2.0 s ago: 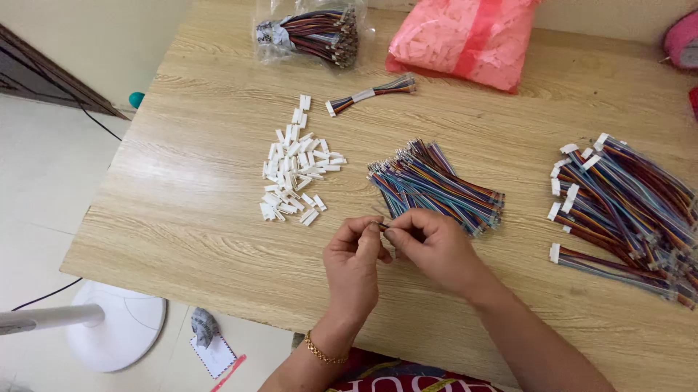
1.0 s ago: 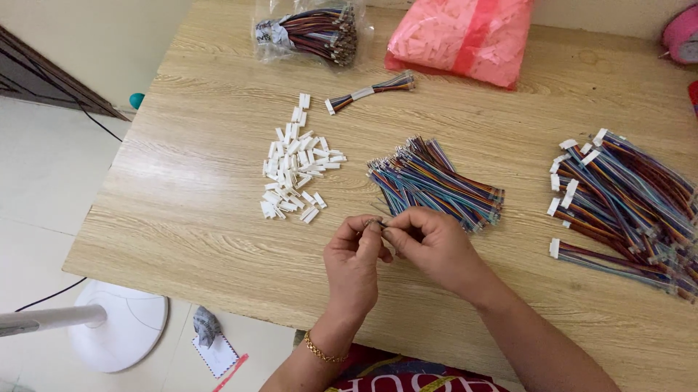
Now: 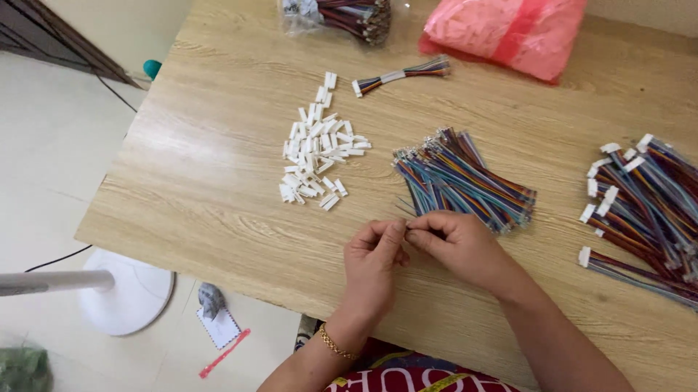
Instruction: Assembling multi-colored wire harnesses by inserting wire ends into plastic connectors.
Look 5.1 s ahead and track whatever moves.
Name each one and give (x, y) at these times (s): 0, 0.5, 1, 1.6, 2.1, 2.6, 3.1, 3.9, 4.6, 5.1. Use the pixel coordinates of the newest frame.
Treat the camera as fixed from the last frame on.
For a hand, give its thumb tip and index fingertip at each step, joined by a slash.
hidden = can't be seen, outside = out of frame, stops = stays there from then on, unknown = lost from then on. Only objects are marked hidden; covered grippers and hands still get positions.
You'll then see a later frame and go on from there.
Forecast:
white plastic connector: (340, 187) (340, 187) (361, 202) (387, 220) (396, 221) (398, 223) stops
red, orange and dark wire bunch: (407, 225) (417, 214) (411, 214) (409, 223) (411, 230) stops
left hand: (398, 225)/(403, 231) (345, 212)/(339, 200) (355, 199)/(347, 187) (390, 224)/(388, 203) (386, 221)/(394, 201) (387, 223)/(396, 203) (389, 225)/(399, 206) (392, 226)/(400, 208) stops
right hand: (412, 236)/(407, 232) (422, 220)/(417, 221) (416, 222)/(416, 225) (416, 227)/(416, 234) (419, 239)/(422, 237) (419, 242)/(422, 240) stops

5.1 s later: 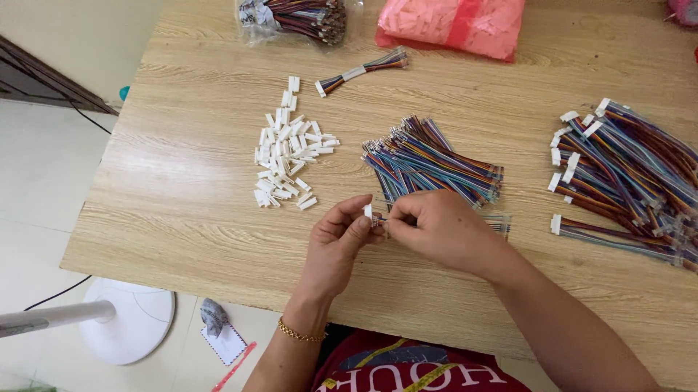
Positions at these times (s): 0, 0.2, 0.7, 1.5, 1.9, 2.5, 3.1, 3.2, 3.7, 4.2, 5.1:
right hand: (390, 227)/(394, 229) (391, 227)/(397, 230) (391, 226)/(396, 228) (390, 224)/(395, 226) (391, 224)/(395, 224) (389, 225)/(392, 217) (392, 223)/(398, 222) (389, 223)/(395, 222) (390, 219)/(394, 216) (380, 218)/(388, 221) (377, 214)/(384, 216)

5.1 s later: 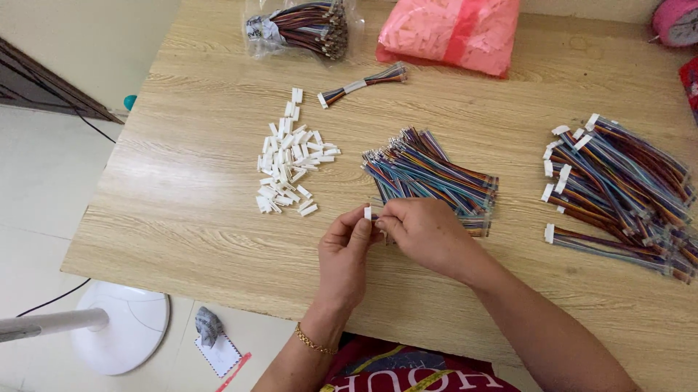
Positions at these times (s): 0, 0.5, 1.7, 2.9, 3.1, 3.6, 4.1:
white plastic connector: (368, 215) (324, 204) hidden hidden hidden hidden hidden
red, orange and dark wire bunch: (375, 220) (375, 213) (409, 219) (406, 225) (400, 224) (399, 219) (396, 224)
blue, grey and purple wire bunch: hidden hidden (374, 191) (360, 197) (365, 197) (395, 202) (384, 197)
left hand: (366, 222)/(369, 209) (322, 212)/(325, 200) (397, 216)/(397, 207) (394, 209)/(401, 207) (379, 200)/(386, 202) (357, 189)/(365, 192) (380, 202)/(389, 204)
right hand: (378, 221)/(385, 224) (423, 207)/(420, 193) (421, 208)/(418, 210) (420, 216)/(417, 216) (426, 218)/(421, 219) (456, 215)/(450, 217) (396, 205)/(389, 202)

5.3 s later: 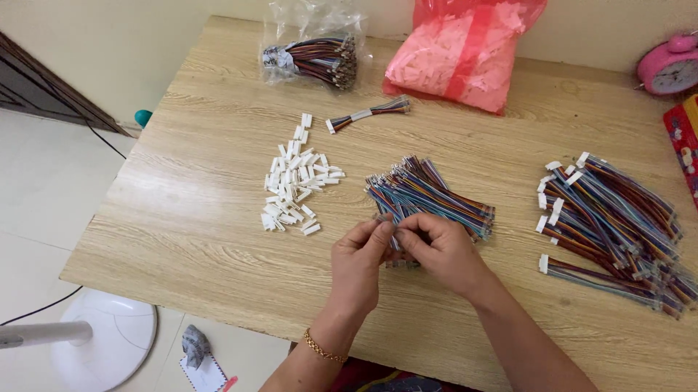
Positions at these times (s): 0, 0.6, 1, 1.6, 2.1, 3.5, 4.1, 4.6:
red, orange and dark wire bunch: (398, 257) (396, 251) (392, 256) (398, 262) (402, 271) (392, 261) stops
blue, grey and purple wire bunch: (393, 223) (393, 226) (391, 230) (392, 232) (393, 236) (387, 240) stops
left hand: (385, 225)/(393, 222) (385, 227)/(389, 226) (383, 227)/(387, 229) (377, 226)/(383, 231) (383, 226)/(388, 227) (368, 256)/(379, 232) (325, 226)/(324, 220) (357, 229)/(364, 218)
right hand: (399, 233)/(394, 236) (400, 234)/(401, 234) (402, 235)/(405, 232) (400, 238)/(398, 240) (401, 244)/(399, 249) (395, 246)/(394, 251) stops

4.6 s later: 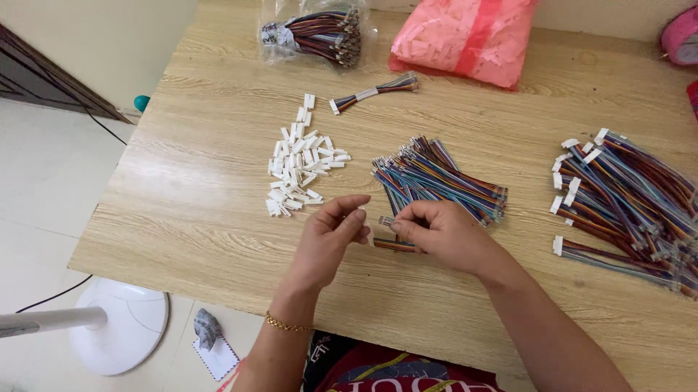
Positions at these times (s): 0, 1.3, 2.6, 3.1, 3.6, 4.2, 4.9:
white plastic connector: (370, 237) (376, 231) (380, 230) (380, 228) (380, 227) (382, 224) (384, 222)
left hand: (360, 212)/(367, 201) (370, 227)/(380, 220) (369, 225)/(380, 235) (371, 225)/(379, 231) (371, 224)/(383, 227) (379, 227)/(388, 225) (382, 226)/(391, 224)
right hand: (395, 226)/(396, 234) (398, 232)/(405, 232) (402, 232)/(407, 232) (401, 232)/(407, 234) (403, 232)/(409, 230) stops

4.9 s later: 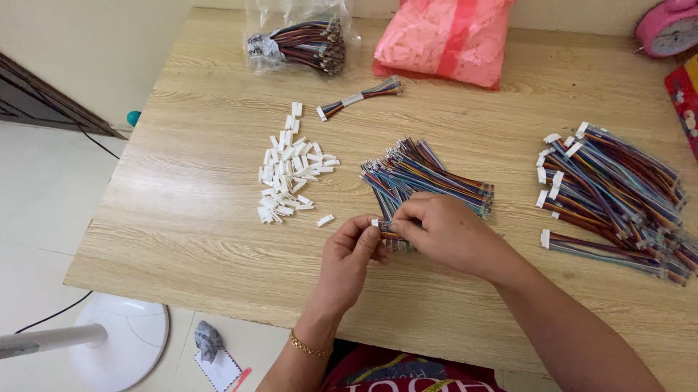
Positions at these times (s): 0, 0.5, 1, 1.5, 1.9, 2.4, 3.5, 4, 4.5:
left hand: (374, 228)/(383, 226) (373, 226)/(382, 224) (378, 227)/(386, 222) (380, 229)/(388, 224) (380, 232)/(388, 229) (379, 232)/(389, 228) (372, 235)/(376, 224) (374, 241)/(381, 230) (381, 247)/(387, 238)
right hand: (395, 227)/(400, 228) (392, 226)/(398, 225) (396, 225)/(401, 223) (393, 230)/(403, 228) (391, 233)/(398, 232) (397, 233)/(402, 233) (469, 194)/(476, 174) (462, 206)/(472, 191) (475, 177)/(478, 176)

